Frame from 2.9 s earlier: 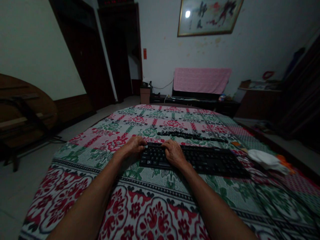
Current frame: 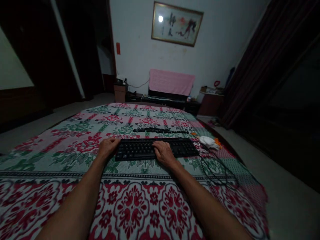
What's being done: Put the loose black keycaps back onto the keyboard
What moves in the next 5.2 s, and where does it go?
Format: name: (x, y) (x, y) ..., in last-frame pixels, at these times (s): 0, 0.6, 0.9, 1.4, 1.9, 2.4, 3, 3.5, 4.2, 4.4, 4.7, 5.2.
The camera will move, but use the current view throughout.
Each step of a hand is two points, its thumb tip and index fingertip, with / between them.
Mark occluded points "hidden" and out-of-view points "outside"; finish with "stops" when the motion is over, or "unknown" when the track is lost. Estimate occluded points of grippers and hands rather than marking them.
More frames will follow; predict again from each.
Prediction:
black keycap: hidden hidden hidden hidden (135, 130) (135, 129) (129, 132) (127, 137) (126, 139) (125, 139) stops
left hand: (121, 140)/(119, 144) (120, 141)/(120, 140) (120, 141)/(121, 141) (117, 138)/(120, 136) (121, 135)/(123, 134) (121, 135)/(123, 135) (122, 134)/(124, 133) (125, 137)/(126, 140) (124, 137)/(125, 140) (123, 138)/(124, 139) stops
right hand: (156, 149)/(152, 146) (157, 149)/(153, 147) (157, 149)/(153, 146) (157, 149)/(153, 146) (149, 139)/(146, 138) (136, 131)/(135, 127) (131, 135)/(129, 133) (129, 139)/(125, 137) (128, 140)/(125, 139) (126, 141)/(125, 141) (125, 142)/(123, 143) (125, 141)/(122, 142)

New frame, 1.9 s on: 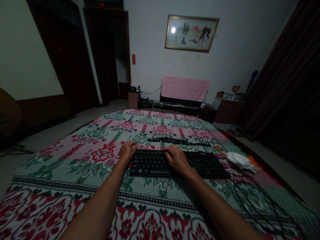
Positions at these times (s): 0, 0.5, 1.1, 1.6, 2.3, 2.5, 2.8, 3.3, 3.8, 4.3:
black keycap: (149, 140) (149, 139) (144, 143) (142, 149) (140, 151) (139, 151) stops
left hand: (135, 145)/(137, 144) (135, 145)/(137, 144) (136, 144)/(138, 142) (140, 149)/(140, 151) (139, 149)/(139, 151) (138, 150)/(138, 151) (135, 153)/(136, 154) stops
right hand: (166, 153)/(163, 151) (150, 141)/(149, 137) (146, 146)/(143, 143) (143, 151)/(139, 148) (142, 152)/(140, 151) (140, 153)/(139, 153) (139, 154)/(137, 155) (139, 153)/(136, 154) (140, 153)/(138, 155) (140, 153)/(139, 157)

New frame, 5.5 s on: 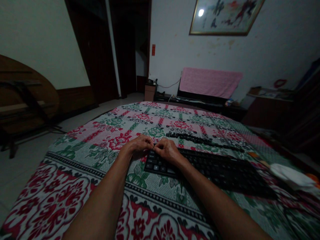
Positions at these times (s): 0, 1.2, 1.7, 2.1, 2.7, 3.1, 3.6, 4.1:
black keycap: (167, 135) (168, 135) (163, 139) (157, 143) (157, 146) stops
left hand: (153, 149)/(153, 148) (156, 143)/(157, 144) (156, 143)/(157, 143) (157, 143)/(158, 143) (157, 148)/(160, 144) stops
right hand: (155, 148)/(156, 151) (170, 136)/(168, 134) (169, 135)/(169, 135) (159, 144)/(157, 146) (157, 148)/(158, 151) (159, 146)/(161, 151) stops

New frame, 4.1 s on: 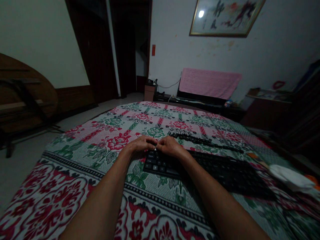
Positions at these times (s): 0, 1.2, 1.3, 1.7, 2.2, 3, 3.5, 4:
left hand: (156, 150)/(159, 144) (157, 150)/(159, 146) (157, 150)/(159, 146) (156, 149)/(158, 146) (154, 148)/(157, 144) (153, 140)/(154, 139) stops
right hand: (159, 146)/(159, 150) (156, 147)/(158, 150) (156, 148)/(158, 151) (161, 146)/(160, 150) (180, 149)/(178, 151) (177, 146)/(171, 145) (176, 138)/(174, 137) (173, 136)/(173, 136)

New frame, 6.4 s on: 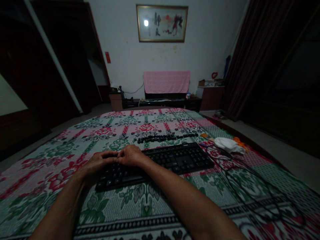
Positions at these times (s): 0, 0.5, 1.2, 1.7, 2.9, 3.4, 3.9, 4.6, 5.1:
right hand: (115, 161)/(118, 159) (114, 161)/(117, 159) (118, 160)/(118, 159) (118, 160)/(119, 159) (156, 148)/(154, 149) (157, 148)/(154, 149) (158, 148)/(157, 152) (157, 148)/(155, 151) (157, 148)/(154, 150)

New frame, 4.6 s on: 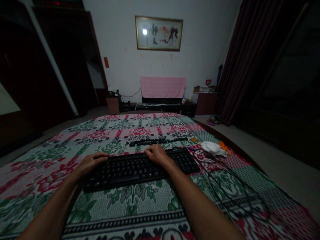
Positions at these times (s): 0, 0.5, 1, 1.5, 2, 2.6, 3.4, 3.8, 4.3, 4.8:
black keycap: hidden hidden hidden hidden (132, 144) (130, 145) (133, 146) (132, 147) (125, 147) (136, 148)
right hand: (147, 151)/(145, 154) (146, 151)/(145, 153) (144, 150)/(143, 151) (131, 146)/(131, 145) (134, 147)/(132, 147) (131, 148)/(130, 149) (136, 151)/(132, 148) (135, 151)/(133, 148) (127, 150)/(123, 148) (136, 150)/(137, 150)

